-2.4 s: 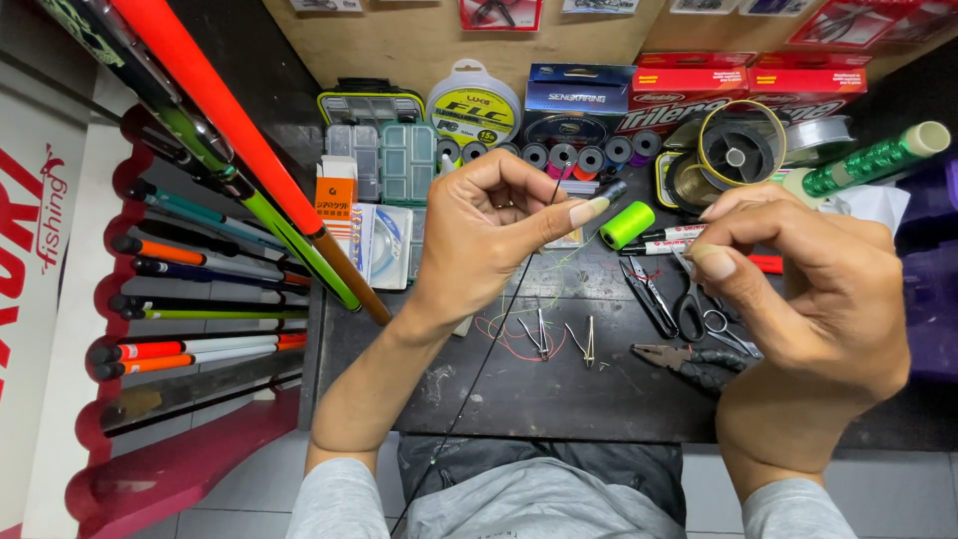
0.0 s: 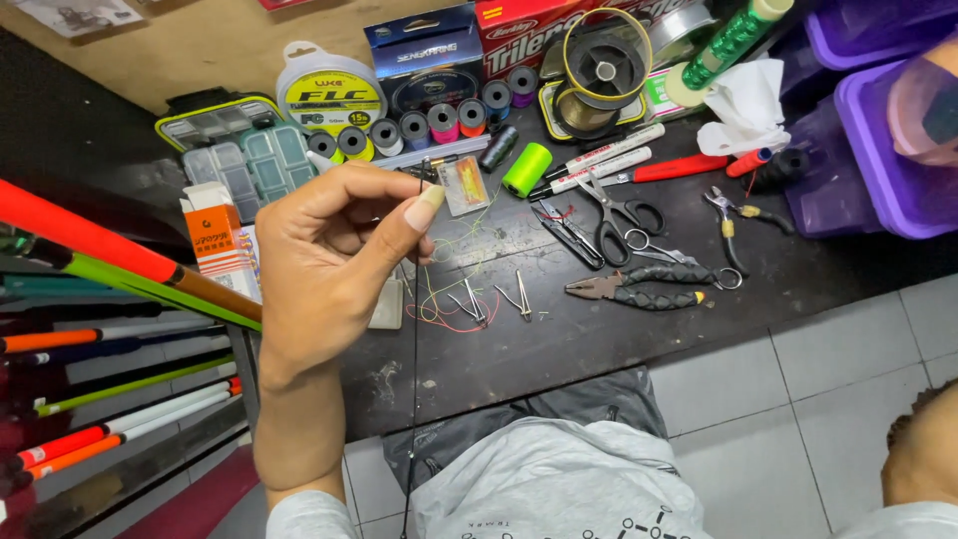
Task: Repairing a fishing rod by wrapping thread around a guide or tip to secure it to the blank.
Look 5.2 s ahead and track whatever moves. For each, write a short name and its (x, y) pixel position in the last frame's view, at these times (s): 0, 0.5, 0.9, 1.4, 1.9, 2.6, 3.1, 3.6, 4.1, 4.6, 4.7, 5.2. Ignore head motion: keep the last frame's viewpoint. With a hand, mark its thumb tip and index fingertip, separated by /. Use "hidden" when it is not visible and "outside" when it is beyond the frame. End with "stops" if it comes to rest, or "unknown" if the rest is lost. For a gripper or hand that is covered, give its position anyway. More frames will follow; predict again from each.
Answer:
thin black fishing rod tip section: (415, 359) (375, 372) (367, 373) (379, 369) (352, 396) (317, 402) (317, 381) (302, 379) (303, 380) (307, 380) (309, 380) (319, 368)
thin yellow tape roll: (606, 55) (606, 55) (606, 55) (596, 55) outside (464, 105) (450, 121) (462, 140) (467, 136) (467, 133) (466, 133) (471, 141)
left hand: (431, 203)/(424, 201) (377, 215)/(375, 209) (373, 219)/(371, 212) (429, 204)/(426, 193) (418, 198)/(420, 187) (380, 176)/(382, 159) (391, 166)/(349, 118) (397, 167)/(358, 134) (395, 166)/(368, 137) (395, 166)/(373, 133) (396, 167)/(374, 134) (391, 171)/(383, 123)

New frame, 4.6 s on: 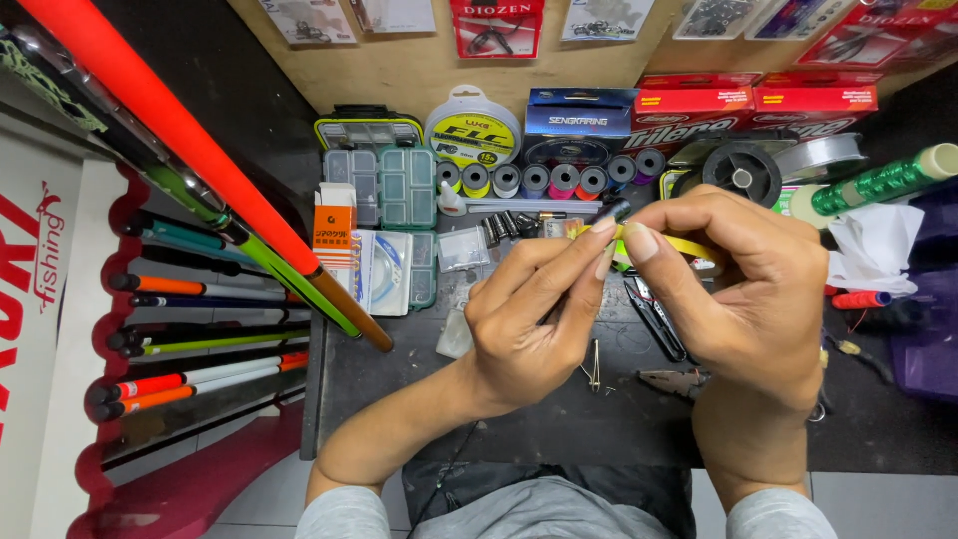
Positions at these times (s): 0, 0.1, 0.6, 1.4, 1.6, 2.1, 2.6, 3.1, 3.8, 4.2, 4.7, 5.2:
thin black fishing rod tip section: (472, 434) (472, 435) (479, 424) (494, 404) (499, 397) (502, 397) (503, 397) (506, 392) (507, 388) (498, 386) (470, 431) (484, 451)
thin yellow tape roll: (678, 246) (681, 247) (681, 255) (685, 227) (694, 224) (697, 225) (697, 226) (706, 227) (695, 220) (636, 229) (605, 313) (614, 356)
left hand: (599, 256)/(601, 228) (599, 256)/(600, 228) (594, 259)/(605, 217) (597, 258)/(605, 229) (594, 259)/(605, 244) (595, 262)/(622, 262) (594, 257)/(621, 279) (591, 251)/(616, 240) (596, 268)/(621, 252) (584, 270)/(603, 257) (591, 268)/(570, 239) (579, 282)/(577, 263)
right hand: (633, 225)/(630, 235) (632, 226)/(630, 241) (636, 227)/(626, 231) (644, 225)/(645, 244) (649, 228)/(646, 247) (644, 237)/(644, 251) (646, 239)/(640, 253) (647, 232)/(648, 252) (638, 235)/(633, 245) (653, 216)/(598, 195) (672, 215)/(609, 203) (799, 282)/(755, 244)

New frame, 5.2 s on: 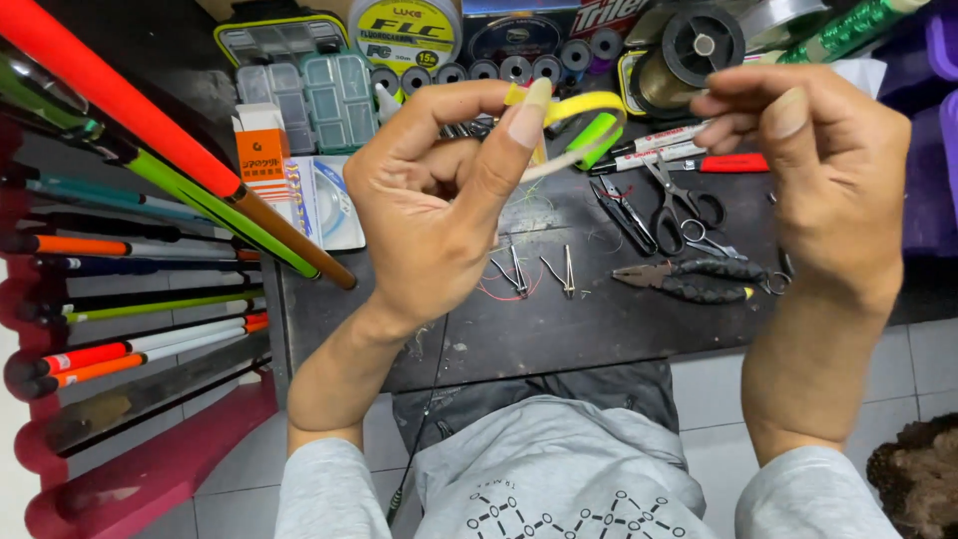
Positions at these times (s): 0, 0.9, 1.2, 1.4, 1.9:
thin black fishing rod tip section: (445, 337) (426, 349) stops
thin yellow tape roll: (566, 135) (554, 130) (552, 120) stops
black thread snips: (623, 216) (615, 211) (653, 227) (661, 236) (663, 255)
left hand: (528, 121)/(524, 104) (510, 133)/(506, 117) stops
right hand: (777, 98)/(724, 80) (628, 233)/(636, 193) (667, 230)/(669, 185) (684, 230)/(674, 183) (681, 261)/(659, 204)

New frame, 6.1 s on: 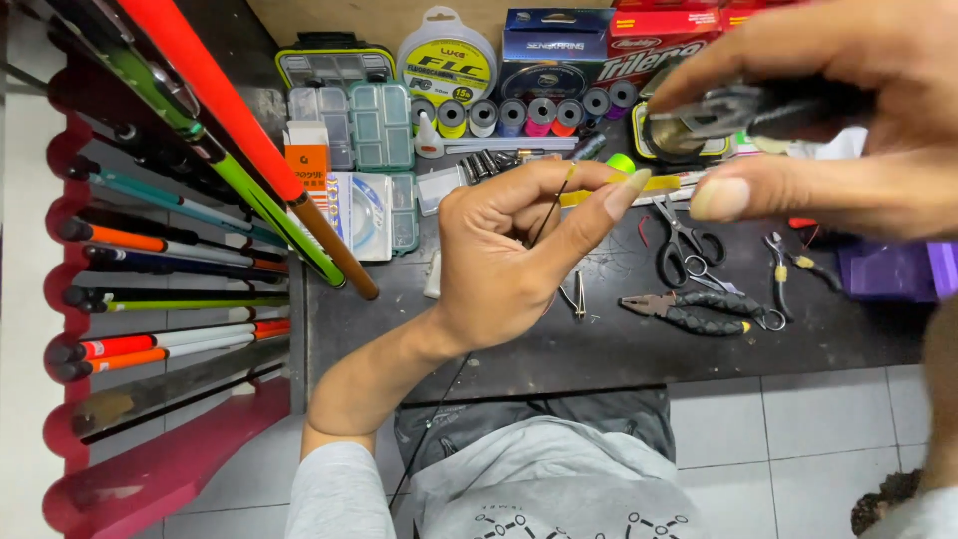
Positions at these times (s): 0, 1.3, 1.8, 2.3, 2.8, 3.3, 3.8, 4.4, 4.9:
thin black fishing rod tip section: (463, 367) (493, 348) (482, 341) (485, 315) (487, 306) (484, 304) (477, 318) (467, 322) (469, 323)
thin yellow tape roll: (644, 187) (724, 205) stops
black thread snips: (756, 109) (663, 243) (634, 250) stops
left hand: (621, 200)/(621, 179) (609, 193)/(630, 177) (600, 183)/(630, 163) (601, 182)/(622, 180) (612, 191)/(618, 182) (602, 180)/(615, 174) (598, 193)/(611, 177) (602, 200)/(615, 175) (606, 201)/(616, 181)
right hand: (695, 201)/(662, 105) (641, 239)/(665, 228) (683, 144)/(676, 92) (628, 135)/(647, 78) (621, 140)/(681, 91) (608, 203)/(605, 188) (594, 240)/(598, 223) (612, 246)/(608, 242) (651, 193)/(652, 196)

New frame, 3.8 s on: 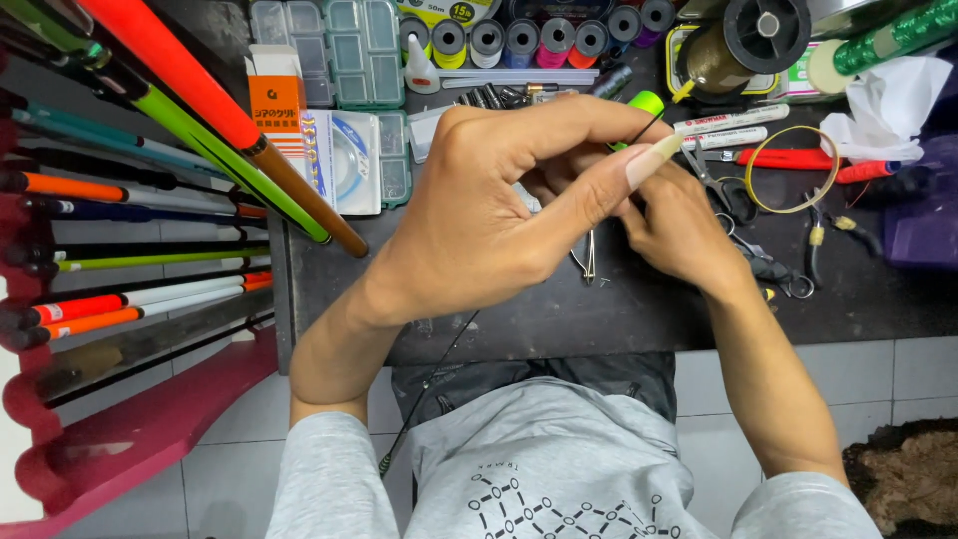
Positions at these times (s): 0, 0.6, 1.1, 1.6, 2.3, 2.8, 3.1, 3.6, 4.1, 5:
thin black fishing rod tip section: (472, 319) (459, 325) (462, 325) (463, 329) (484, 321) (498, 355) (480, 368) (461, 335) (454, 328) (482, 298)
tiny metal rod guide: hidden hidden hidden (808, 51) (727, 41) (798, 31) (775, 29) (724, 29) (713, 15) hidden
left hand: (642, 160)/(660, 134) (647, 170)/(667, 133) (652, 172)/(667, 142) (642, 128)/(661, 76) (658, 94)/(656, 58) (723, 56)/outside (711, 50)/outside (685, 48)/outside (677, 29)/outside (684, 47)/outside
right hand: (614, 198)/(619, 178) (634, 204)/(629, 200) (695, 149)/(694, 151) (866, 42)/outside (777, 10)/(783, 21) (842, 11)/(842, 29) (802, 18)/(806, 30) (746, 6)/(755, 18) outside/(753, 6) (766, 34)/outside

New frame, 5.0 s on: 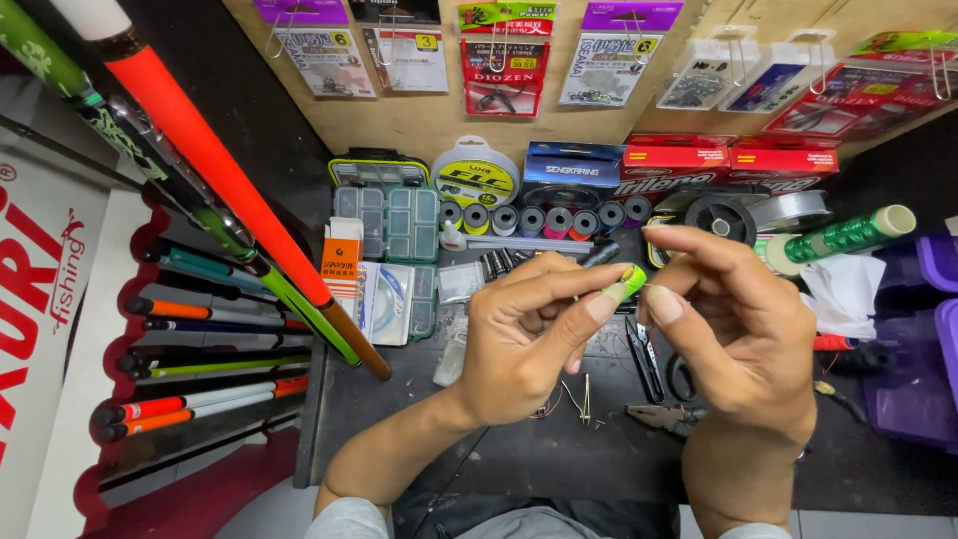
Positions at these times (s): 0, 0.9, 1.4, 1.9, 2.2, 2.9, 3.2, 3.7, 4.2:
left hand: (607, 301)/(623, 271) (619, 321)/(634, 281) (599, 311)/(607, 301) (596, 301)/(600, 290) (600, 306)/(604, 295) (588, 299)/(589, 287) (588, 296)/(589, 284) (595, 326)/(582, 303) (597, 315)/(615, 287)
right hand: (660, 295)/(657, 232) (647, 291)/(655, 268) (623, 301)/(631, 282) (640, 303)/(642, 307) (630, 317)/(629, 314) (626, 293)/(630, 300) (615, 302)/(619, 302) (618, 295)/(623, 305) (641, 290)/(643, 295)

